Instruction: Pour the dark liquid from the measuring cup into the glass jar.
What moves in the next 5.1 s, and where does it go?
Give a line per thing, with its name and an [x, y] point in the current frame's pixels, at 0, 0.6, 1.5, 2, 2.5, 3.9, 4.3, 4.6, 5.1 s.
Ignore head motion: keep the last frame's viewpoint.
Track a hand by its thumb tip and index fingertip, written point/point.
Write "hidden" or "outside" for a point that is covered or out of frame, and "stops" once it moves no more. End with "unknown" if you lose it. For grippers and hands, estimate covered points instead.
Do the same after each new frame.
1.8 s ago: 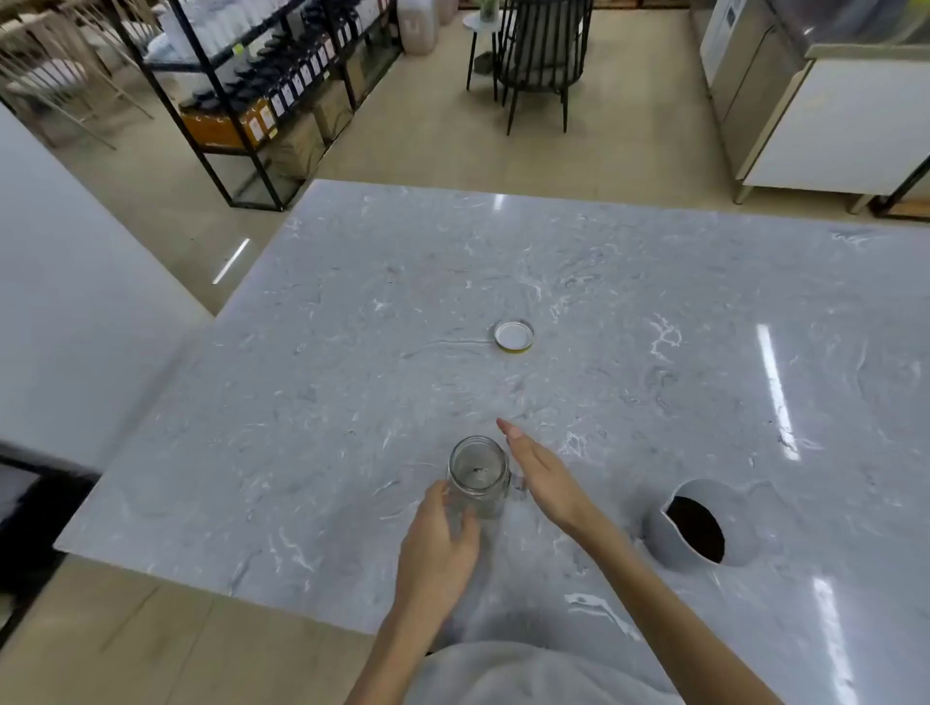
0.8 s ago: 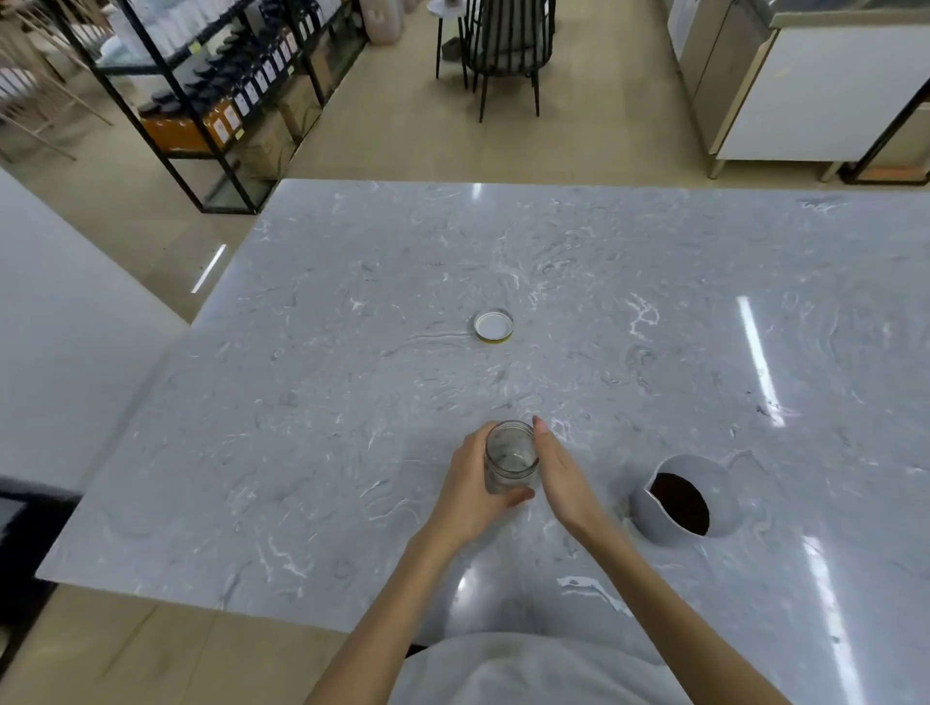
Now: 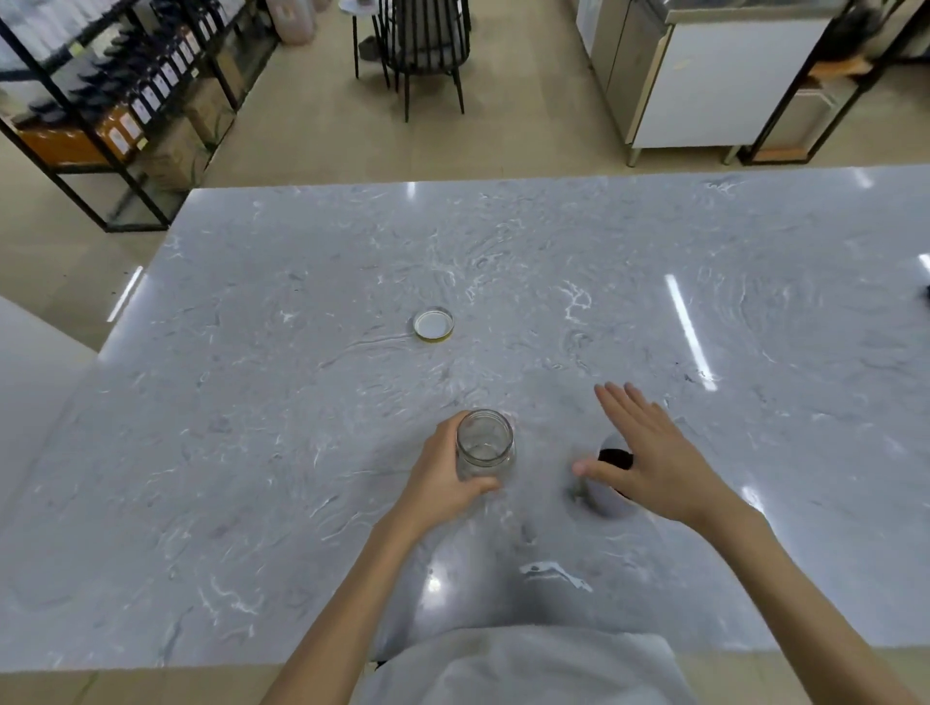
glass jar with handle: [484, 446] [546, 454] [581, 433] [599, 417] [627, 429] [768, 317] [818, 265] [821, 265] [778, 238]
translucent plastic measuring cup: [618, 474] [618, 474] [675, 429] [679, 432] [675, 437] [892, 276] outside outside outside
left hand: [499, 482]/[475, 413] [537, 473]/[508, 403] [552, 470]/[526, 398] [570, 463]/[543, 396] [586, 447]/[566, 387] [702, 349]/[667, 263] [767, 299]/[723, 208] [790, 294]/[737, 201] [797, 261]/[729, 181]
right hand: [574, 463]/[598, 381] [621, 489]/[646, 405] [637, 451]/[686, 391] [649, 468]/[696, 379] [656, 446]/[684, 398] [846, 293]/[811, 217] [916, 220]/[832, 147] [902, 201]/[821, 134] [874, 168]/[819, 99]

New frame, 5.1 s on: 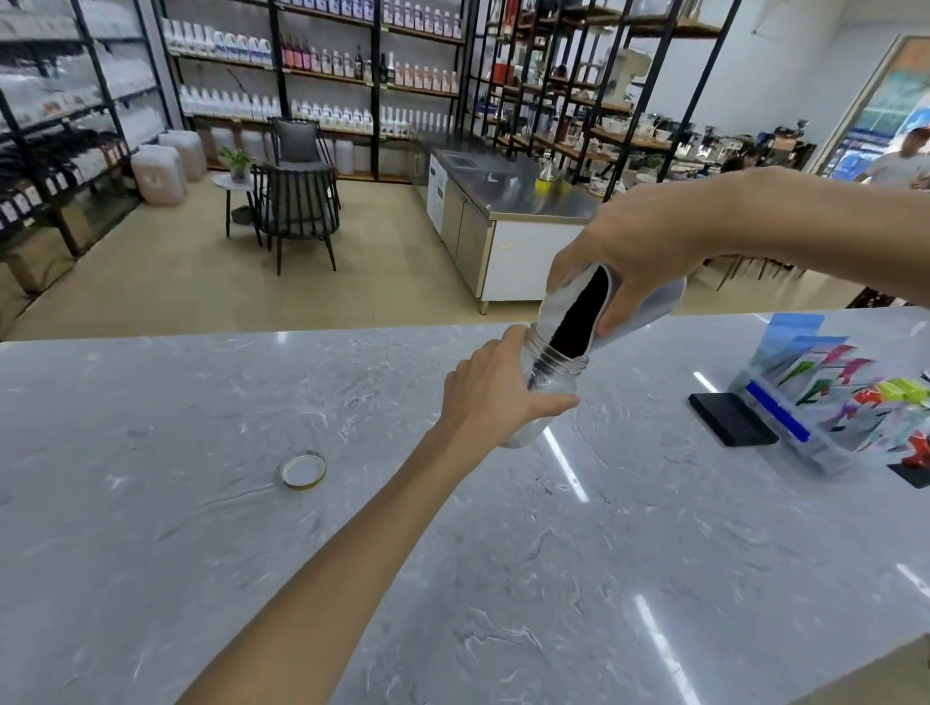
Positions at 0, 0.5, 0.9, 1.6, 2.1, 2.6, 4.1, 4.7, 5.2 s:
glass jar with handle: [539, 385] [541, 383] [550, 385] [562, 385] [565, 376] [584, 368] [562, 356] [565, 301] [542, 313]
translucent plastic measuring cup: [607, 301] [606, 296] [617, 297] [622, 297] [609, 288] [620, 276] [617, 225] [673, 46] [638, 86]
left hand: [580, 393]/[528, 338] [581, 390]/[526, 337] [590, 389]/[534, 337] [600, 385]/[544, 334] [605, 376]/[546, 332] [624, 369]/[563, 323] [610, 357]/[559, 308] [607, 283]/[589, 236] [587, 297]/[562, 252]
right hand: [597, 335]/[561, 295] [590, 332]/[555, 291] [598, 336]/[563, 294] [613, 337]/[589, 297] [618, 341]/[563, 291] [633, 301]/[606, 268] [641, 302]/[556, 244] [705, 108]/[587, 100] [674, 142]/[563, 135]

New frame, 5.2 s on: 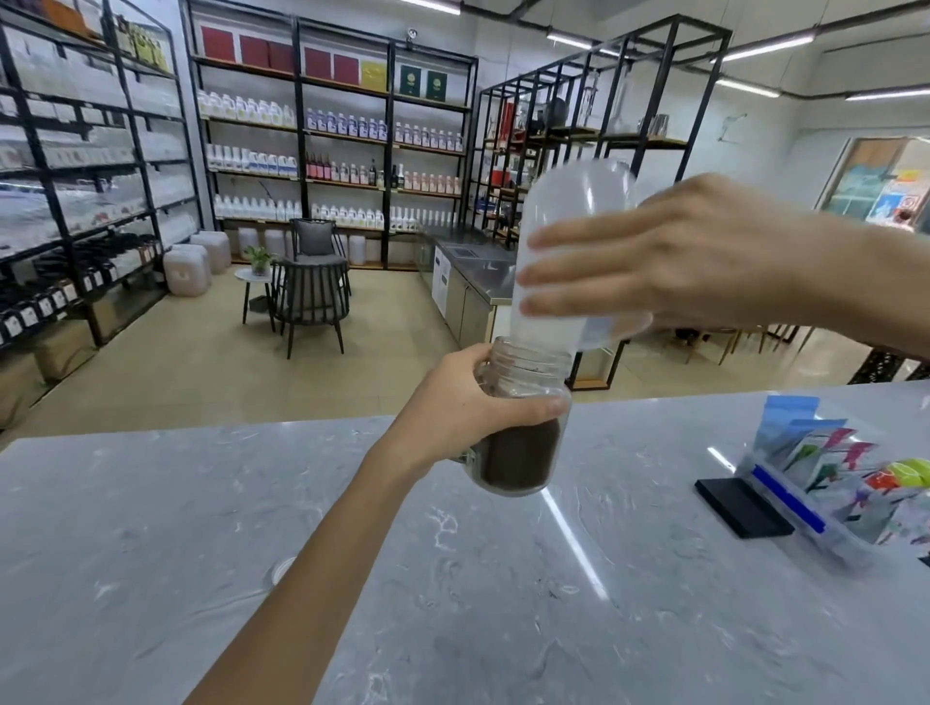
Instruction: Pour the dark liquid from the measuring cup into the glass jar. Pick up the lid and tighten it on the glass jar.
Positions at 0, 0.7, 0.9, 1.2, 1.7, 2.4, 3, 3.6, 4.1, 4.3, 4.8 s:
glass jar with handle: [520, 423] [426, 529] [432, 570] [373, 678] outside outside outside outside outside stops
translucent plastic measuring cup: [575, 254] [536, 457] [532, 505] [518, 640] [487, 693] [476, 689] stops
gold metal jar lid: [282, 571] [282, 571] [282, 571] [282, 571] [282, 571] [282, 571] [289, 576] [327, 686] outside stops
left hand: [559, 410]/[537, 366] [464, 543]/[429, 476] [447, 594]/[417, 527] outside/[375, 640] outside/[324, 692] outside/[318, 681] outside/[321, 689] outside/[323, 677] stops
right hand: [616, 286]/[523, 284] [542, 467]/[533, 399] [540, 504]/[536, 446] [512, 673]/[519, 597] outside/[499, 647] [322, 582]/[325, 541] [281, 590]/[281, 547] outside/[349, 692] outside/[331, 704] outside/[321, 689] outside/[307, 670]

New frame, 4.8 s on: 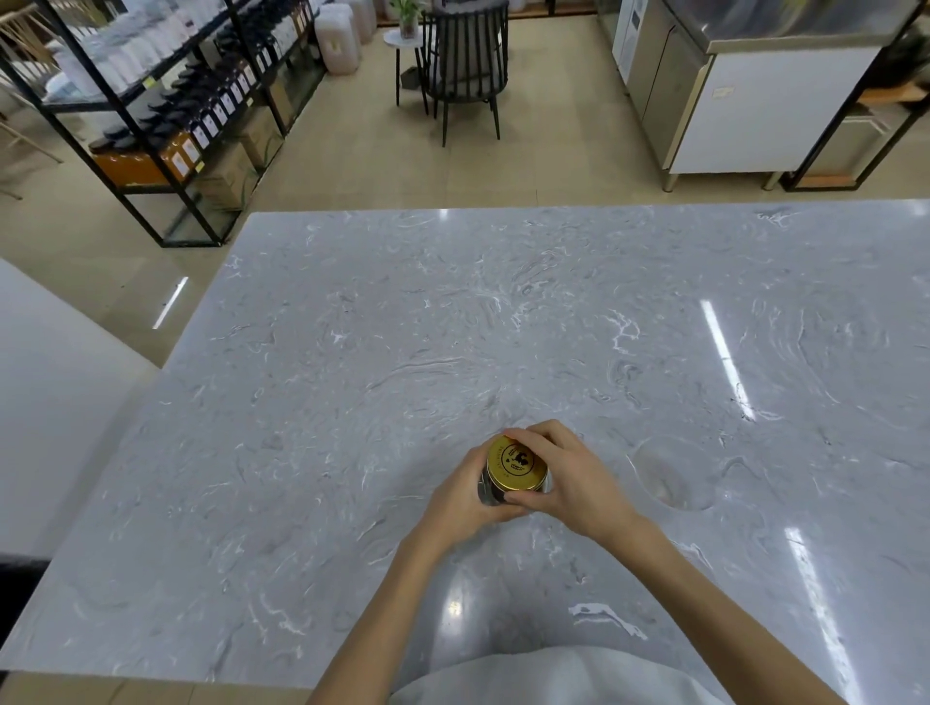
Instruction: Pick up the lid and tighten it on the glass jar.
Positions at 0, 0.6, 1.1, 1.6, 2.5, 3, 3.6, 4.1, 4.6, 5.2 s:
left hand: [539, 506]/[514, 434] [531, 506]/[518, 440] [536, 505]/[518, 433] [522, 515]/[523, 450] [517, 518]/[514, 448] [536, 516]/[530, 445] [519, 519]/[517, 455] [529, 514]/[524, 449] [528, 518]/[524, 451] [519, 504]/[515, 452]
right hand: [506, 492]/[506, 428] [493, 493]/[512, 432] [495, 493]/[509, 432] [507, 494]/[500, 435] [517, 494]/[500, 429] [496, 499]/[515, 428] [511, 493]/[502, 420] [501, 504]/[508, 436] [509, 510]/[504, 436] [471, 441]/[473, 406]

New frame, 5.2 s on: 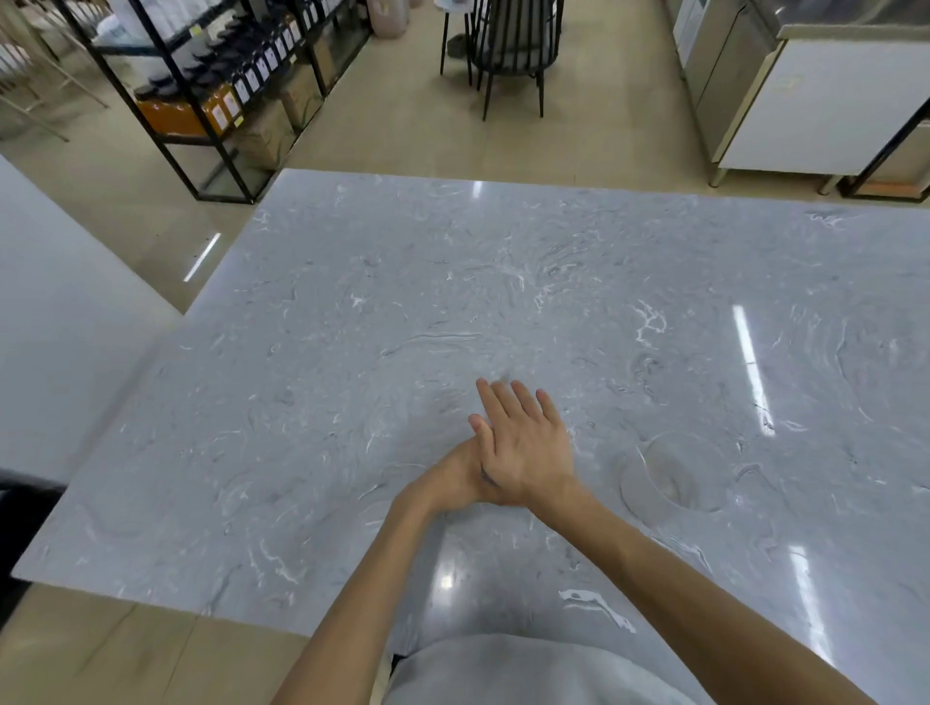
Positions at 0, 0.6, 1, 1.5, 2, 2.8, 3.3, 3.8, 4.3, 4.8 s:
glass jar with handle: [507, 467] [502, 467] [505, 469] [509, 472] [504, 478] [504, 486] [508, 482] [522, 474] [516, 467] [534, 467]
gold metal jar lid: hidden hidden [515, 437] [523, 456] [518, 458] [517, 466] [526, 448] [529, 451] [525, 450] [535, 445]
left hand: [521, 484]/[523, 432] [536, 487]/[538, 446] [510, 449]/[517, 426] [542, 485]/[529, 438] [534, 478]/[532, 453] [535, 481]/[527, 458] [534, 474]/[527, 451] [555, 498]/[492, 417] [546, 482]/[538, 434] [555, 508]/[525, 403]
right hand: [480, 416]/[486, 382] [477, 447]/[468, 422] [503, 427]/[508, 419] [501, 445]/[499, 441] [500, 447]/[508, 442] [501, 444]/[505, 446] [501, 448]/[527, 426] [538, 478]/[498, 406] [501, 460]/[504, 425] [621, 479]/[671, 400]

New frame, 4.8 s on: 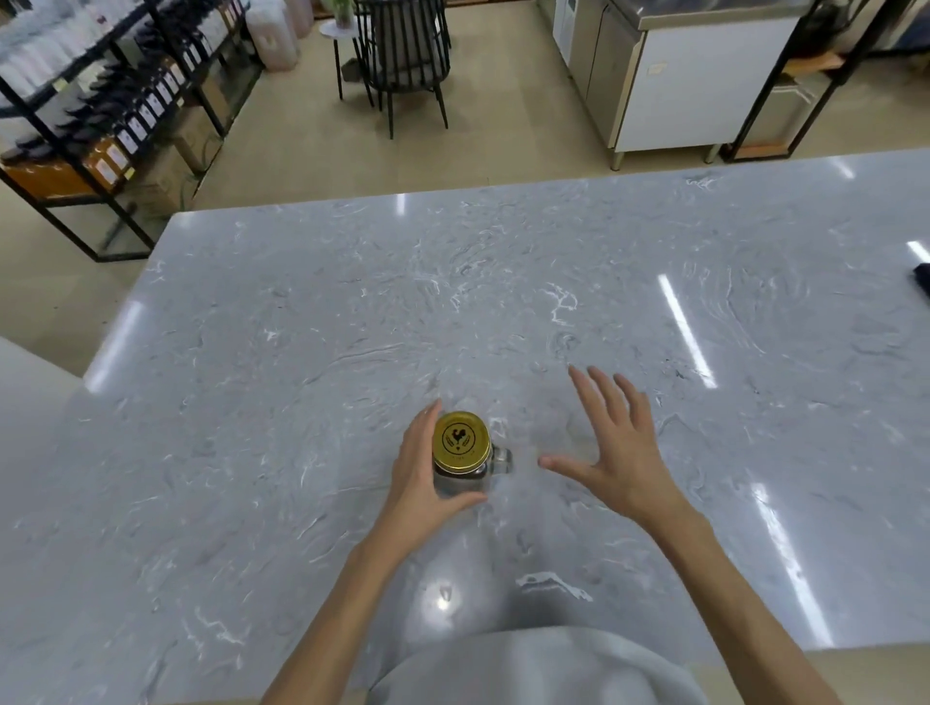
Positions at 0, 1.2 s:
glass jar with handle: [464, 462] [438, 267]
translucent plastic measuring cup: [599, 454] [510, 254]
gold metal jar lid: [461, 440] [430, 251]
left hand: [492, 498]/[443, 401] [443, 289]/[437, 234]
right hand: [542, 454]/[576, 369] [514, 276]/[511, 217]

